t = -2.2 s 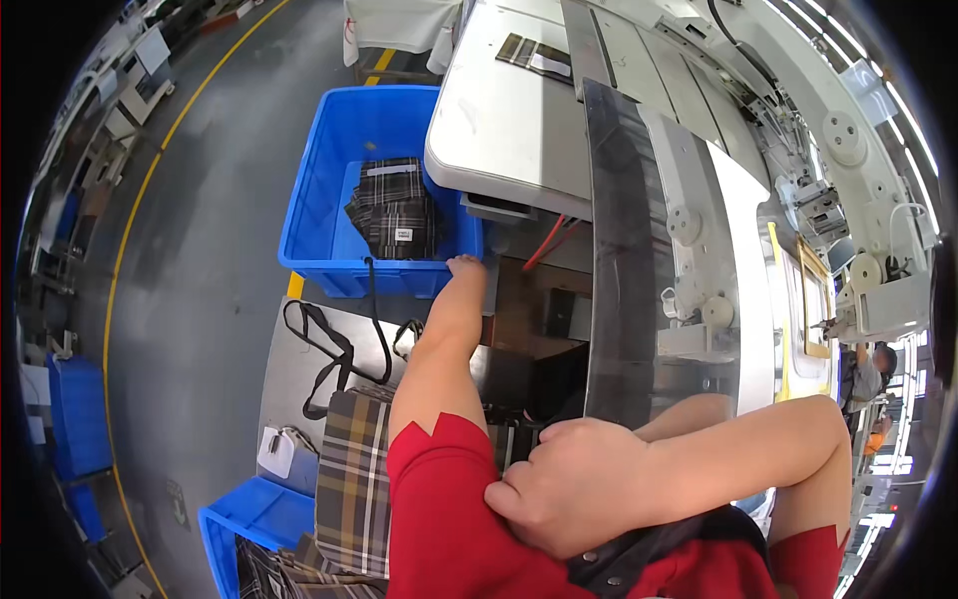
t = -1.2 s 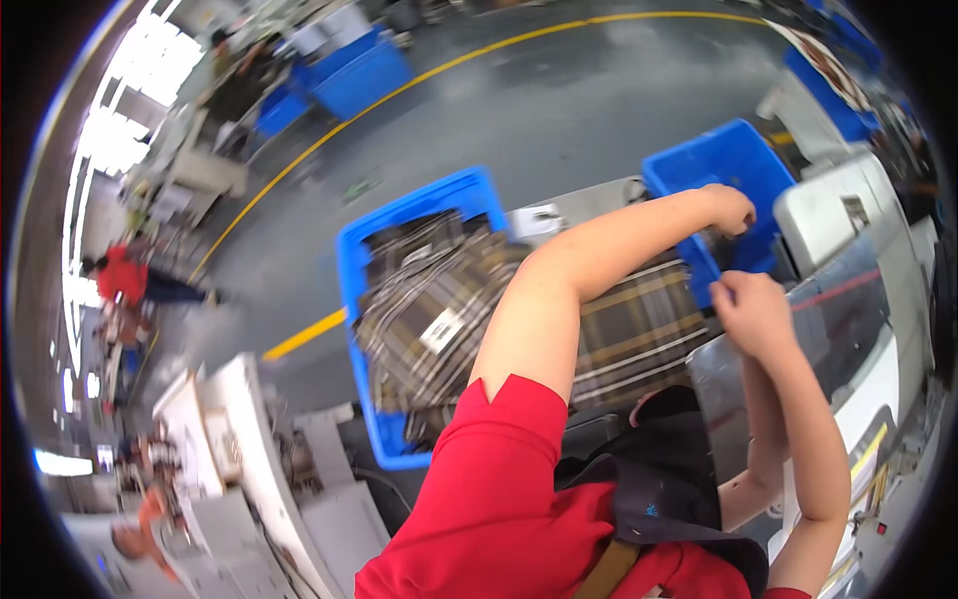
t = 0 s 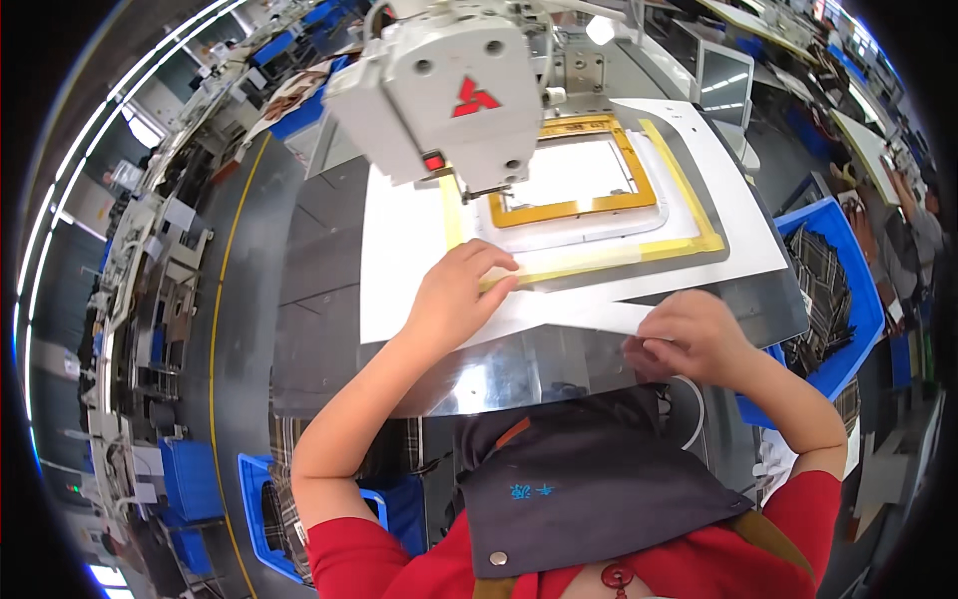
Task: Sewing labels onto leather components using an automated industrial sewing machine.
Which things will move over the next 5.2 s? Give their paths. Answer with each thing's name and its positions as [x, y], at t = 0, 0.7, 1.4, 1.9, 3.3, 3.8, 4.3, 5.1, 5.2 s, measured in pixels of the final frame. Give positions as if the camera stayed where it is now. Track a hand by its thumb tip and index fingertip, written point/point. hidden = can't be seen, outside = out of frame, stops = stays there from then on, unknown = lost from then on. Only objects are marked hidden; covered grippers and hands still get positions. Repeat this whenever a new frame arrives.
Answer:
white reinforcement strip: [581, 313] [571, 291] [554, 281] [558, 264] [575, 255] stops
left hand: [510, 282]/[507, 270] [520, 343]/[537, 322] [530, 299]/[524, 292] [519, 282]/[513, 274] [545, 292]/[537, 235] [546, 291]/[536, 236] [542, 286]/[537, 232] [573, 312]/[573, 288] [570, 311]/[571, 290]
right hand: [651, 350]/[647, 334] [641, 306]/[643, 285] [599, 274]/[593, 263] [608, 264]/[594, 242] [593, 215]/[611, 211] [610, 205]/[629, 191] [621, 166]/[617, 161] [533, 242]/[523, 228] [532, 248]/[518, 231]

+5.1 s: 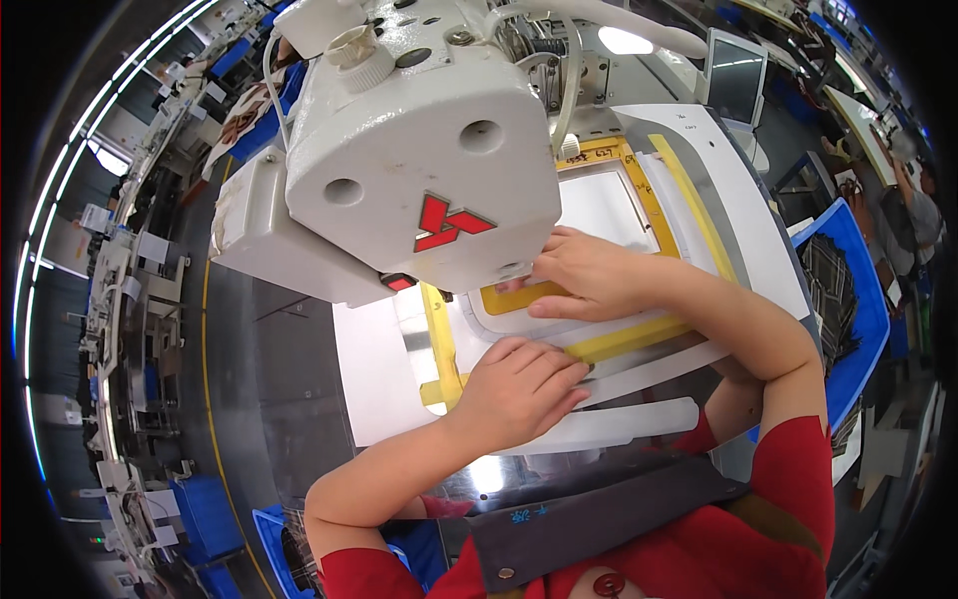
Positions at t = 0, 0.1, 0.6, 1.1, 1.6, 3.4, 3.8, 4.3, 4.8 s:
large plaid fabric panel: hidden hidden hidden [339, 489] [321, 478] [363, 372] [391, 381] [424, 363] [462, 334]
left hand: [580, 390]/[581, 367] [577, 388]/[578, 368] [562, 358]/[556, 342] [343, 491]/[332, 488] [296, 502]/[301, 500] [382, 391]/[377, 376] [387, 308]/[375, 287] [401, 264]/[386, 238] [370, 294]/[357, 259]
right hand: [530, 311]/[516, 284] [531, 320]/[510, 290] [644, 339]/[624, 307] [610, 405]/[582, 400] [614, 423]/[581, 419] [594, 447]/[556, 442] [500, 367]/[464, 364] [519, 359]/[489, 347] [591, 333]/[570, 315]

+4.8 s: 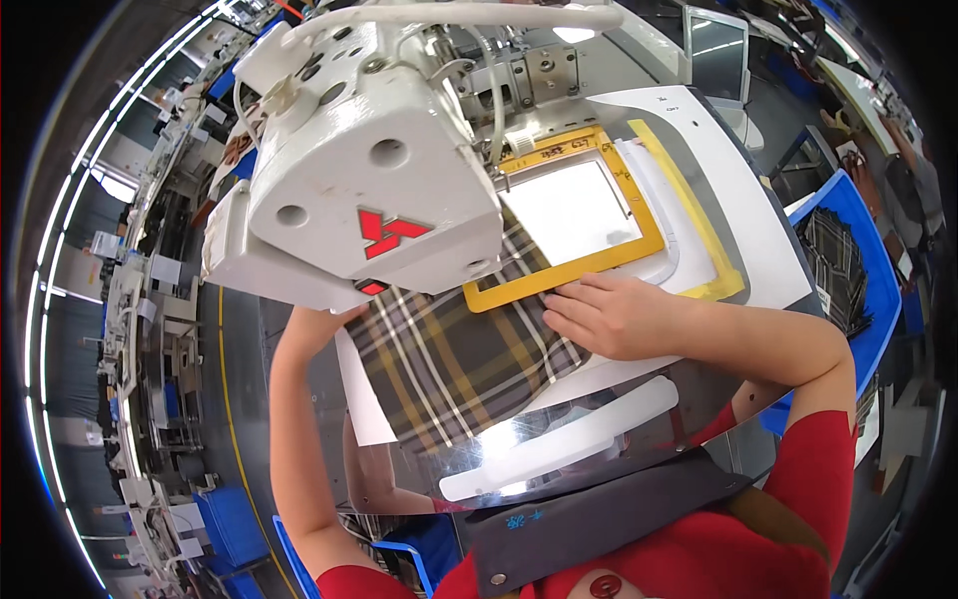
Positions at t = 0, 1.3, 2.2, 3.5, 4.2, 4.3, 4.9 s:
large plaid fabric panel: [457, 337] [548, 242] [562, 234] [507, 324] stops
plaid pocket piece with white label: hidden hidden hidden [814, 250] [541, 241] [519, 241] [550, 221]
left hand: [365, 305]/[351, 272] [415, 294]/[414, 279] [513, 390]/[510, 348] [477, 381]/[482, 352] [415, 291]/[416, 271] [428, 265]/[431, 244] [457, 265]/[458, 230]
right hand: [579, 328]/[556, 311] [655, 193]/[656, 179] [642, 331]/[645, 292] [838, 234]/[837, 230] [524, 191]/[533, 183] [497, 194]/[503, 188] [511, 296]/[501, 278]

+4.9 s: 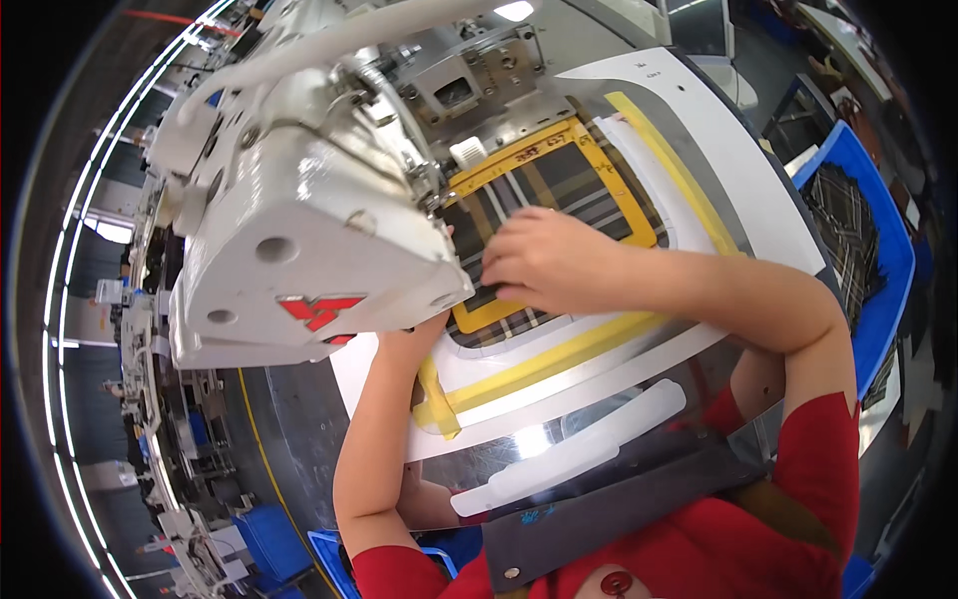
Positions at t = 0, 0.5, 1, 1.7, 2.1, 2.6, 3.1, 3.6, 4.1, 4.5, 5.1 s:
plaid pocket piece with white label: [539, 213] [557, 211] [547, 208] [557, 199] [552, 201] [538, 210] [516, 255] [531, 241] [537, 235] [574, 235] [540, 233]
left hand: [449, 270]/[445, 234] [453, 279]/[454, 255] [455, 276]/[451, 241] [450, 265]/[447, 230] [441, 275]/[446, 240] [435, 266]/[444, 240] [431, 263]/[426, 246] [431, 287]/[422, 267] [512, 290]/[506, 237] [589, 257]/[588, 194] [510, 296]/[496, 247]
right hand: [504, 298]/[492, 281] [513, 326]/[493, 304] [518, 314]/[499, 299] [520, 307]/[496, 292] [517, 311]/[496, 296] [526, 307]/[502, 294] [500, 259]/[477, 230] [565, 235]/[543, 197] [604, 205]/[583, 170] [610, 221]/[586, 182] [612, 212]/[593, 174]

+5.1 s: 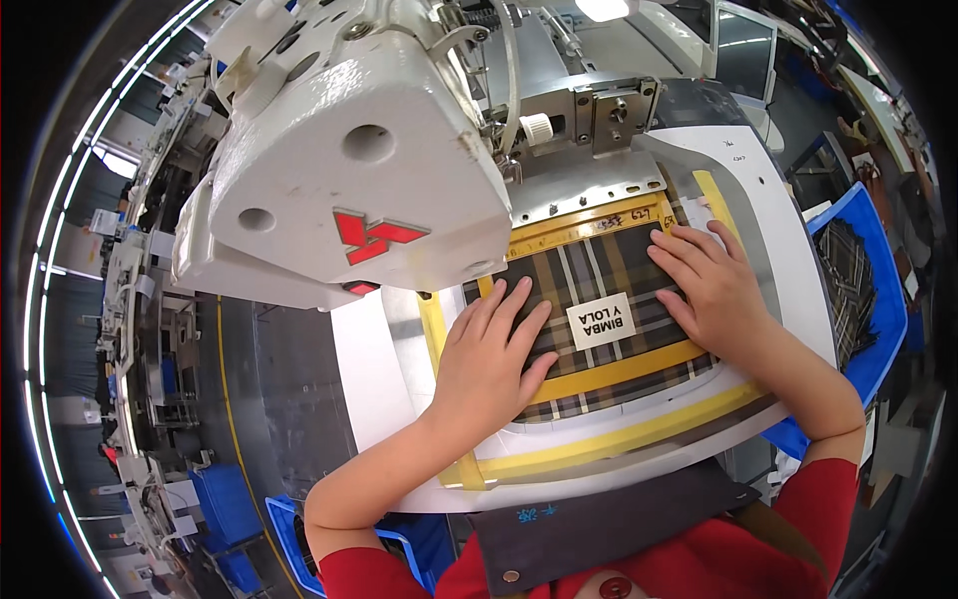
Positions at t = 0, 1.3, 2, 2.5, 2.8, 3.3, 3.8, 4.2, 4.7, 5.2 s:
plaid pocket piece with white label: [591, 299] [590, 300] [606, 291] [594, 299] [562, 294] [557, 284] [548, 275] [535, 258] [530, 252] [525, 245]
left hand: [546, 356]/[545, 305] [583, 340]/[575, 288] [613, 316]/[612, 264] [621, 323]/[610, 265] [623, 337]/[633, 288] [613, 366]/[628, 327] [608, 361]/[620, 318] [601, 324]/[606, 282] [580, 290]/[566, 252] [594, 328]/[588, 260]
right hand: [665, 294]/[658, 251] [661, 300]/[654, 258] [649, 302]/[638, 258] [671, 345]/[657, 316] [674, 353]/[658, 331] [674, 349]/[655, 329] [664, 334]/[648, 314] [650, 301]/[636, 281] [640, 257]/[632, 239] [644, 274]/[632, 251]

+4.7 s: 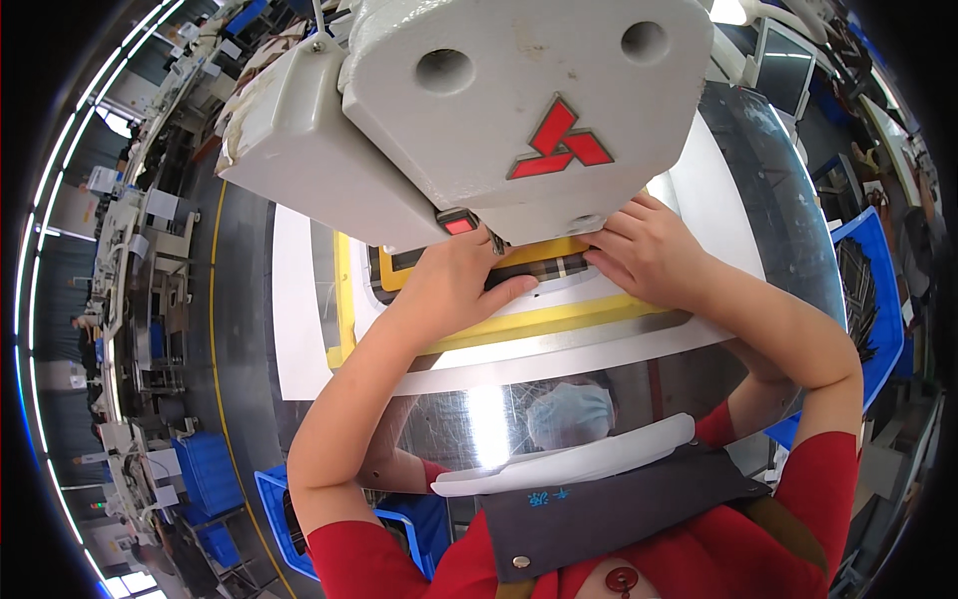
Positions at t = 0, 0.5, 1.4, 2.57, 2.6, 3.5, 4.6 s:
large plaid fabric panel: [536, 271] [536, 271] [536, 271] [178, 453] [185, 484] [318, 554] [318, 554]
plaid pocket piece with white label: [474, 239] [469, 233] [512, 210] [512, 210] [512, 210] [512, 210] hidden
white reinforcement strip: [572, 458] [572, 458] [572, 458] [550, 466] [537, 463] [556, 480] [556, 357]
left hand: [523, 283]/[514, 242] [532, 326]/[531, 253] [548, 445]/[570, 419] [186, 497]/[171, 484] [185, 515]/[170, 504] [540, 524]/[573, 467] [516, 396]/[505, 365]
right hand: [593, 254]/[584, 234] [595, 273]/[584, 247] [637, 252]/[636, 238] [526, 461]/[508, 451] [520, 458]/[502, 447] [598, 451]/[543, 463] [502, 299]/[509, 271]

